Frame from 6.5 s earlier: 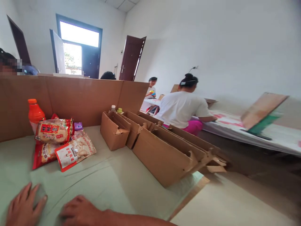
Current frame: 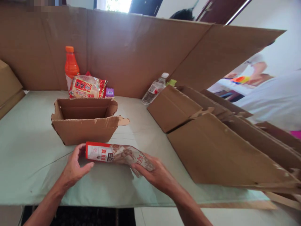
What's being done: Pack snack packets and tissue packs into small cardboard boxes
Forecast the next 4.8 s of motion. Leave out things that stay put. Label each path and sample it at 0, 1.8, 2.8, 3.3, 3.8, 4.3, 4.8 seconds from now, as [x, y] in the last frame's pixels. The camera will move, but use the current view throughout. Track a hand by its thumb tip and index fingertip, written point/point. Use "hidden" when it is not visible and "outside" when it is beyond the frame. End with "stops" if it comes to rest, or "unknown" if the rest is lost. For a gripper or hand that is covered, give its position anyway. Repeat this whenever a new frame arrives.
beige snack pouch with red edge: [120, 156] [114, 70] [77, 103] [72, 119] [78, 118] [78, 114] [78, 114]
left hand: [91, 161]/[87, 145] [61, 130]/[61, 114] [61, 132]/[67, 129] [61, 132]/[67, 128] [58, 127]/[64, 124] [62, 127]/[60, 117] [58, 137]/[60, 137]
right hand: [134, 162]/[132, 158] [136, 102]/[139, 105] [98, 111]/[100, 115] [96, 124]/[92, 123] [102, 122]/[100, 120] [127, 120]/[124, 120] [118, 119]/[111, 114]

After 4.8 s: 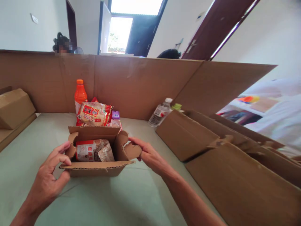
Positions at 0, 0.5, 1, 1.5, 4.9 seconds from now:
long cardboard box with torn flap: [96, 154] [97, 155] [94, 156] [92, 163] hidden
left hand: [67, 166]/[69, 167] [73, 154]/[70, 137] [73, 155]/[72, 138] [75, 190]/[75, 158] [108, 185]/[115, 180]
right hand: [130, 148]/[121, 140] [122, 144]/[113, 145] [112, 161]/[106, 142] [113, 160]/[104, 147] unknown

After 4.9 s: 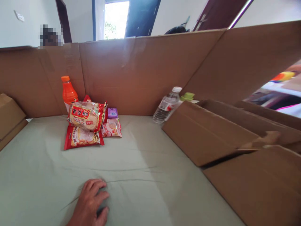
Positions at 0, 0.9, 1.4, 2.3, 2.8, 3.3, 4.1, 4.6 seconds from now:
cardboard box with clear tape: [259, 185] [259, 185] [259, 185] [103, 199] [113, 191] [100, 184] [69, 198] [86, 224]
red and clear rice cracker bag: [87, 116] [87, 116] [87, 116] [87, 116] [87, 116] [87, 116] [90, 83] [78, 159]
left hand: [102, 208]/[111, 200] [103, 202]/[110, 196] [104, 199]/[110, 193] outside/[56, 177] outside/[63, 164] [63, 214]/[62, 157] outside/[34, 173] [52, 207]/[56, 190]

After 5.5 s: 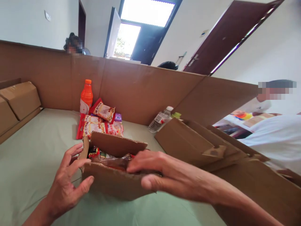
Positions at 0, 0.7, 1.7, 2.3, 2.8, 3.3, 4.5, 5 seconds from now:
cardboard box with clear tape: [115, 169] [120, 168] [119, 170] [117, 172] [111, 180] [31, 143] hidden hidden
red and clear rice cracker bag: [109, 160] [117, 162] hidden hidden hidden hidden hidden hidden
left hand: [87, 173]/[91, 163] [93, 170]/[90, 149] [94, 162]/[95, 148] [99, 177]/[102, 156] [91, 202]/[93, 168] [26, 147]/[9, 140] unknown
right hand: [136, 186]/[123, 175] [150, 193]/[139, 166] [139, 178]/[133, 160] [144, 186]/[136, 161] [136, 182]/[126, 162] [89, 158]/[85, 151] [82, 164]/[80, 160] [136, 140]/[134, 131]

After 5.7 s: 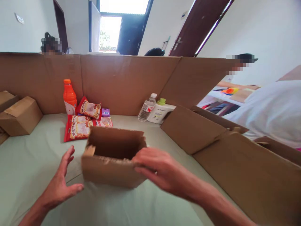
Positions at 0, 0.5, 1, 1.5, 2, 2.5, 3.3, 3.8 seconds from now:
cardboard box with ragged flaps: [115, 158] [93, 167] [89, 163] [88, 168] [89, 179] [89, 179] [101, 169] [95, 171]
large red-edged snack packet: [78, 128] [78, 128] [80, 130] [89, 127] [95, 149] [83, 169] [96, 172] [96, 172]
small pink snack packet: [103, 123] [103, 123] [103, 123] [103, 123] [103, 123] [103, 123] [103, 123] [118, 133]
left hand: [83, 184]/[74, 150] [73, 188]/[67, 145] [64, 205]/[70, 155] [66, 203]/[71, 155] [69, 199]/[66, 150] [70, 200]/[67, 152] [66, 169]/[69, 153] [68, 198]/[65, 155]
right hand: [138, 162]/[135, 166] [133, 194]/[126, 181] [92, 128]/[90, 124] [94, 124]/[95, 125] [114, 155]/[114, 160] [95, 170]/[95, 177] [107, 118]/[106, 118] [118, 127]/[121, 129]

